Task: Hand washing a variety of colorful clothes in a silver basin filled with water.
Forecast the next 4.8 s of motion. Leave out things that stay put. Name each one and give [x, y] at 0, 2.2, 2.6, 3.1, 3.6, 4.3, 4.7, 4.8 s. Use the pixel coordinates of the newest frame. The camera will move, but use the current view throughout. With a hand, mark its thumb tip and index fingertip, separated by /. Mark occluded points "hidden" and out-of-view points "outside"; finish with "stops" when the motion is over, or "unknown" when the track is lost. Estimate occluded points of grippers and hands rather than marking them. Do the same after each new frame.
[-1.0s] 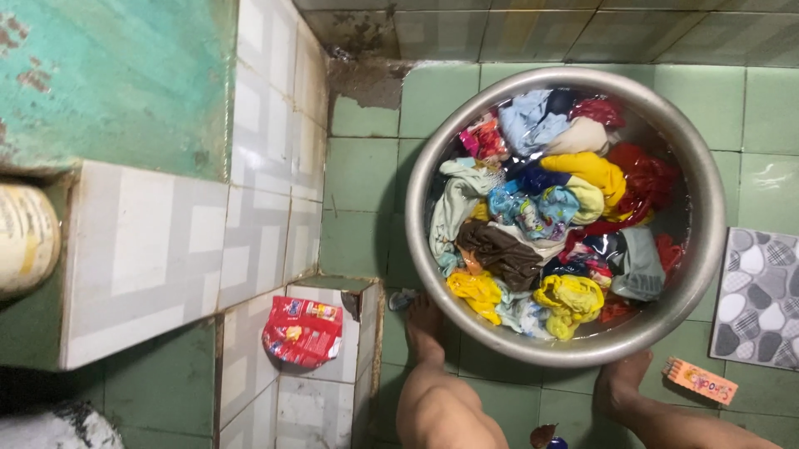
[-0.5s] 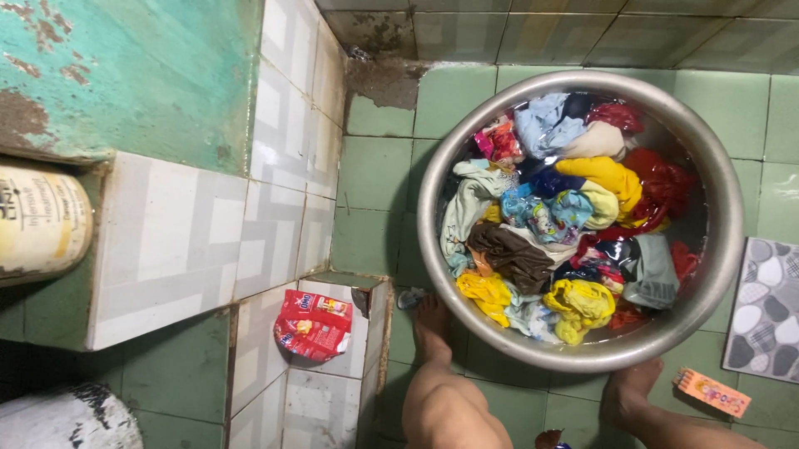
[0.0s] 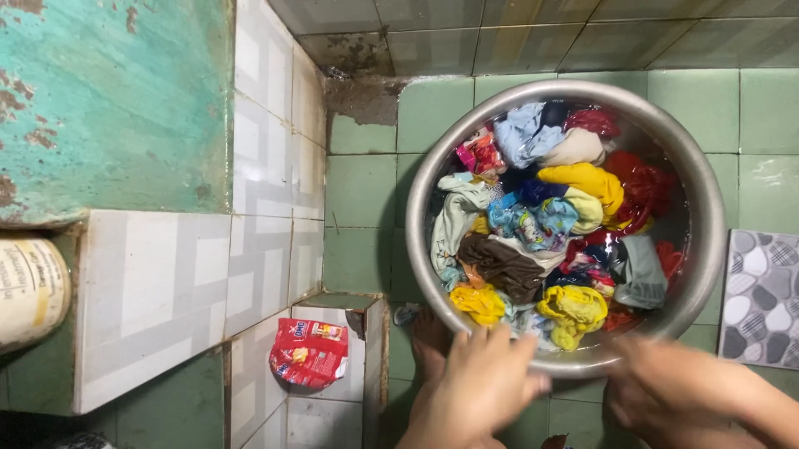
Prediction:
blue patterned garment: [533, 222] [554, 215] [465, 215] [504, 247] [501, 229] [532, 272] [524, 260] [515, 277]
dark brown garment: [502, 266] [748, 224] [616, 267] [653, 239] stops
left hand: [542, 396]/[527, 358] [492, 220]/[486, 217] [481, 246]/[474, 233] [479, 258]/[475, 257] [499, 270]/[493, 238] [518, 305]/[530, 278] [494, 305]/[500, 279] [494, 311]/[496, 289]
right hand: [588, 298]/[609, 285] [793, 244]/[778, 235] [611, 248]/[614, 224] [553, 259]/[558, 240] [532, 259]/[528, 236] [557, 271]/[555, 264] [541, 289]/[530, 280] [542, 288]/[536, 282]

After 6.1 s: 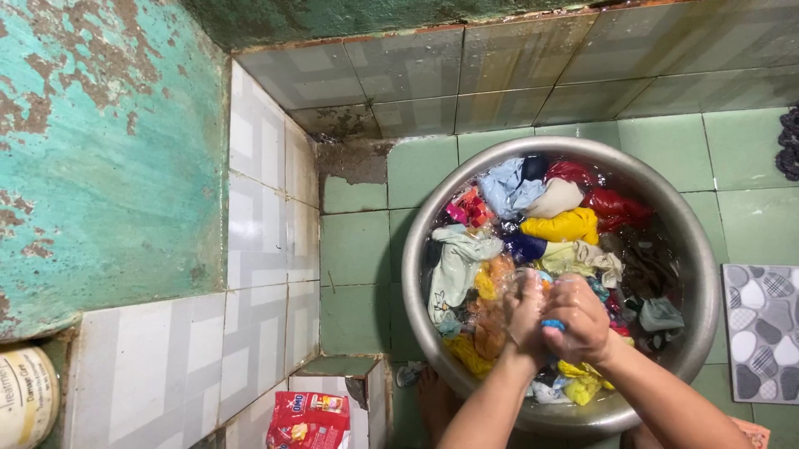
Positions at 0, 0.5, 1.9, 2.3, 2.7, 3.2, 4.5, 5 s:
blue patterned garment: [552, 314] [549, 253] [534, 280] [565, 294] [529, 299] [547, 322] [545, 304] [514, 287]
left hand: [521, 271]/[540, 289] [472, 260]/[473, 268] [504, 302]/[502, 300] [465, 268]/[484, 251] [495, 270]/[529, 246] [517, 277]/[531, 296] [485, 344]/[492, 328] [457, 273]/[454, 257]
right hand: [538, 328]/[542, 316] [611, 232]/[598, 236] [542, 284]/[543, 284] [611, 280]/[595, 261] [527, 334]/[528, 297] [528, 328]/[545, 330] [565, 289]/[557, 286] [548, 297]/[547, 277]

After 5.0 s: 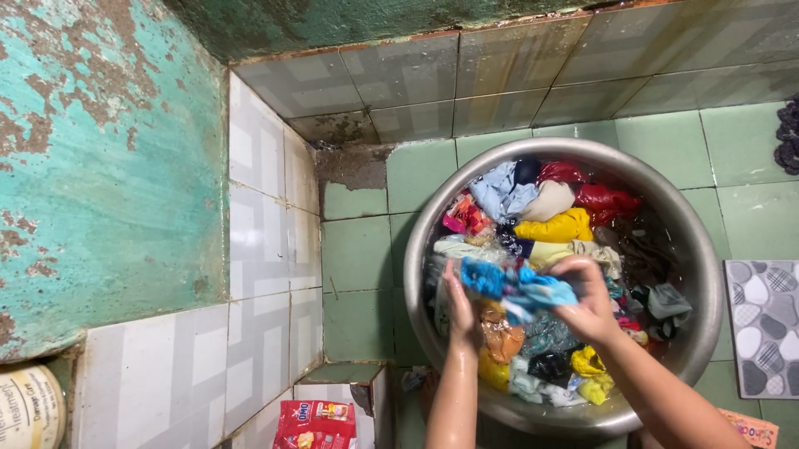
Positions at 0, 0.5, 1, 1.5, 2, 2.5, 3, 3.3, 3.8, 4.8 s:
blue patterned garment: [514, 287] [519, 314] [533, 353] [554, 282] [535, 286] [553, 306] [558, 300] [554, 312] [474, 284] [356, 334]
left hand: [457, 274]/[455, 259] [466, 277]/[492, 241] [516, 274]/[523, 293] [522, 280]/[515, 283] [498, 290]/[493, 286] [466, 275]/[492, 261] [540, 284]/[566, 279] [525, 282]/[555, 300] [437, 269]/[453, 280] [413, 274]/[391, 271]
right hand: [549, 297]/[548, 276] [545, 339]/[537, 306] [518, 368]/[528, 350] [548, 283]/[551, 291] [548, 309]/[544, 296] [586, 315]/[571, 296] [529, 366]/[536, 320] [537, 347]/[552, 341] [556, 301]/[556, 284] [546, 276]/[552, 259]

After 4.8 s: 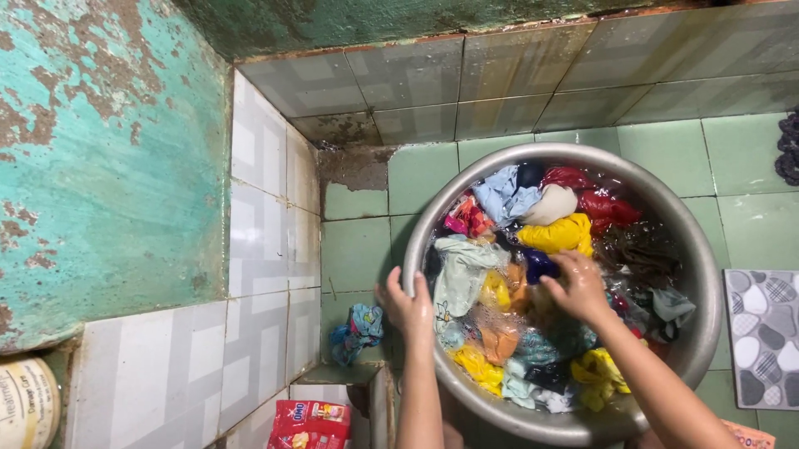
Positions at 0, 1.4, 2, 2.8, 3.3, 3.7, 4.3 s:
pale yellow and navy garment: [544, 266] [565, 319] [557, 325] [550, 287] [558, 295] [517, 305] [579, 337]
left hand: [414, 275]/[391, 271] [508, 292]/[553, 272] [538, 296]/[536, 318] [500, 298]/[487, 289] [482, 302]/[470, 292] [476, 289]/[468, 287] [498, 292]/[550, 277]
right hand: [546, 280]/[552, 264] [580, 322]/[583, 293] [554, 321]/[562, 334] [556, 307]/[558, 285] [550, 314]/[549, 307] [534, 297]/[542, 300] [654, 324]/[642, 310]

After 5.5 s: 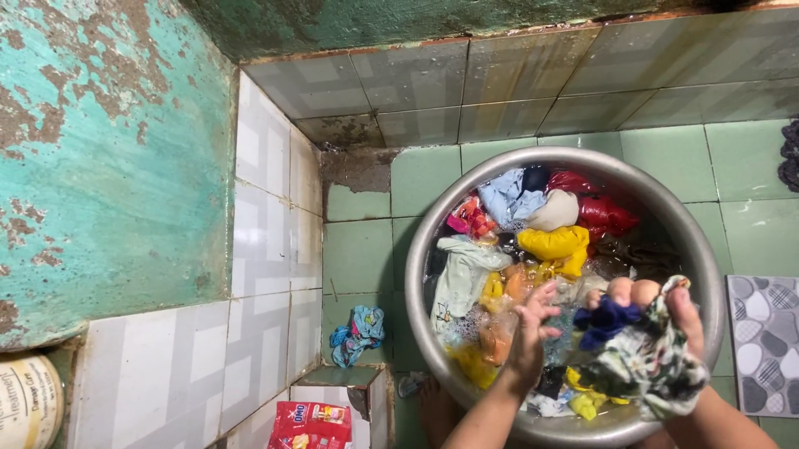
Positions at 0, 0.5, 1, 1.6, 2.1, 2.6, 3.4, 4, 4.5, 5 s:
pale yellow and navy garment: [637, 343] [536, 324] [543, 345] [553, 315] [544, 278] [516, 325] [529, 314] [518, 314] [517, 351] [399, 319]
left hand: [517, 310]/[557, 285] [519, 312]/[524, 291] [521, 316]/[541, 330] [521, 296]/[523, 298] [500, 312]/[483, 290] [496, 316]/[481, 296] [450, 285]/[460, 266] [493, 308]/[519, 277] [492, 311]/[513, 324] [385, 291]/[390, 296]
right hand: [672, 292]/[639, 315] [524, 406]/[516, 358] [519, 410]/[530, 393] [558, 294]/[558, 302] [558, 256]/[564, 266] [520, 338]/[521, 317] [571, 343]/[567, 338] [512, 402]/[501, 355] [516, 392]/[519, 383] [516, 320]/[511, 298]

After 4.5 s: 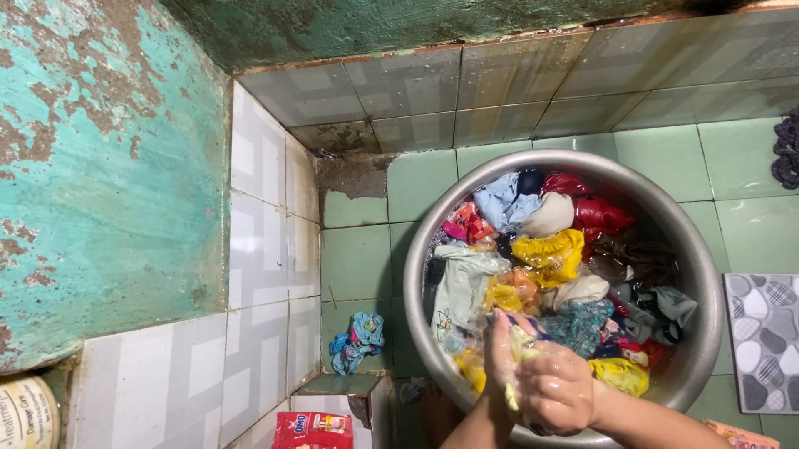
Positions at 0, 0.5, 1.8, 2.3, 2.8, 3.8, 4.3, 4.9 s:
pale yellow and navy garment: [519, 355] [401, 326] [350, 362] stops
golden yellow garment: [549, 253] [549, 253] [547, 276] [650, 322] [599, 302] [533, 275] [559, 314] [541, 348]
left hand: [493, 315]/[515, 327] [385, 298]/[391, 303] [486, 309]/[464, 283] [570, 341]/[536, 283] [536, 310]/[529, 309] [498, 309]/[483, 296] [454, 289]/[478, 268] [536, 318]/[545, 308]
right hand: [520, 396]/[523, 388] [518, 322]/[512, 301] [580, 270]/[587, 278] [757, 293]/[746, 299] unknown

